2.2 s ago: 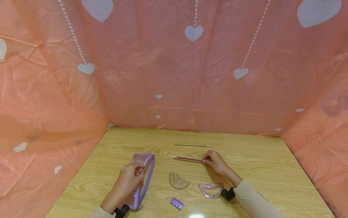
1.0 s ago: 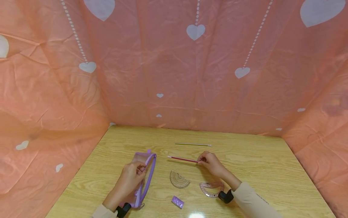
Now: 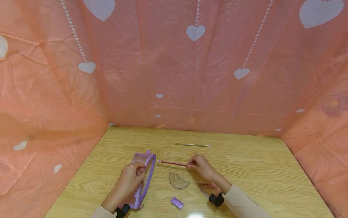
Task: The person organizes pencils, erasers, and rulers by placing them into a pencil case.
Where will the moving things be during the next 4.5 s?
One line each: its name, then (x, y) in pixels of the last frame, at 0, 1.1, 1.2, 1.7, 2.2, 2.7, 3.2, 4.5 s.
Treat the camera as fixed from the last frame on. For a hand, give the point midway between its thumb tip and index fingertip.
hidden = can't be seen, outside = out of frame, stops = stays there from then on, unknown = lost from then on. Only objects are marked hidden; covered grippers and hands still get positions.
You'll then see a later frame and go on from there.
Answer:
red pencil: (174, 163) (165, 164) (165, 164) (162, 164) (159, 163) (157, 162) (155, 162) (152, 162)
right hand: (187, 166) (177, 167) (177, 167) (174, 167) (170, 167) (167, 166) (165, 166) (159, 166)

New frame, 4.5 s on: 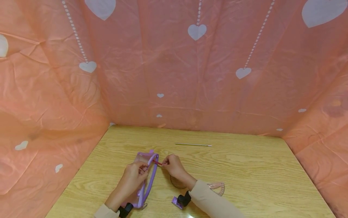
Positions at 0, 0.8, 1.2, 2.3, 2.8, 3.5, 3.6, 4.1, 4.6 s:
red pencil: (153, 162) (153, 163) (153, 163) (151, 165) (151, 167) (149, 170) (149, 170) (148, 173) (147, 175)
right hand: (160, 166) (158, 167) (157, 168) (158, 173) (158, 178) (154, 180) (154, 180) (151, 182) (148, 184)

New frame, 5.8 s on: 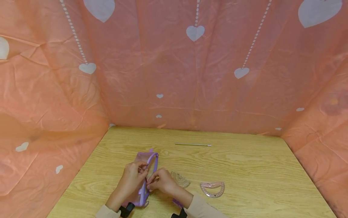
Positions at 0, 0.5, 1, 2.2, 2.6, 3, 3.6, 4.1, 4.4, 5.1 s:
right hand: (145, 186) (146, 186) (150, 182) (164, 171) (169, 166) (174, 163) (182, 158) (187, 155) (190, 152) (196, 149)

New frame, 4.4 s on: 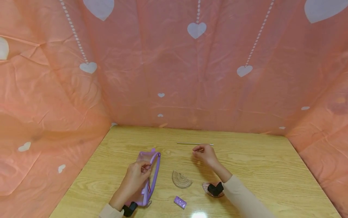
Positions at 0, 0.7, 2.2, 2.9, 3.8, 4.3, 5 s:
right hand: (192, 152) (198, 148) (203, 142) (205, 142) (205, 145) stops

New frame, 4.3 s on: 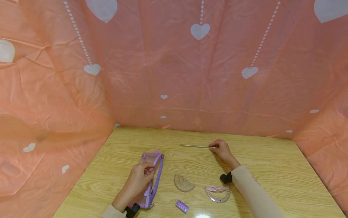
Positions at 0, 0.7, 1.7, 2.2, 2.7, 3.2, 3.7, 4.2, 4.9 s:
yellow pencil: (198, 147) (198, 147) (199, 147) (196, 147) (193, 149) (191, 154) (187, 161) (182, 167) (176, 173)
right hand: (208, 148) (208, 148) (209, 149) (206, 150) (204, 153) (203, 157) (201, 164) (196, 170) (190, 175)

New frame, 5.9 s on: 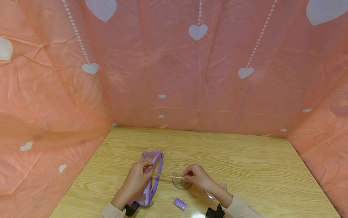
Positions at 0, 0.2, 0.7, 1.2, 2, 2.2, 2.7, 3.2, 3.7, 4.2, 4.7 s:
yellow pencil: (166, 176) (164, 176) (161, 176) (158, 175) (156, 177) (155, 177) stops
right hand: (180, 178) (178, 179) (174, 179) (171, 179) (166, 182) (166, 184) (163, 186) (161, 188) stops

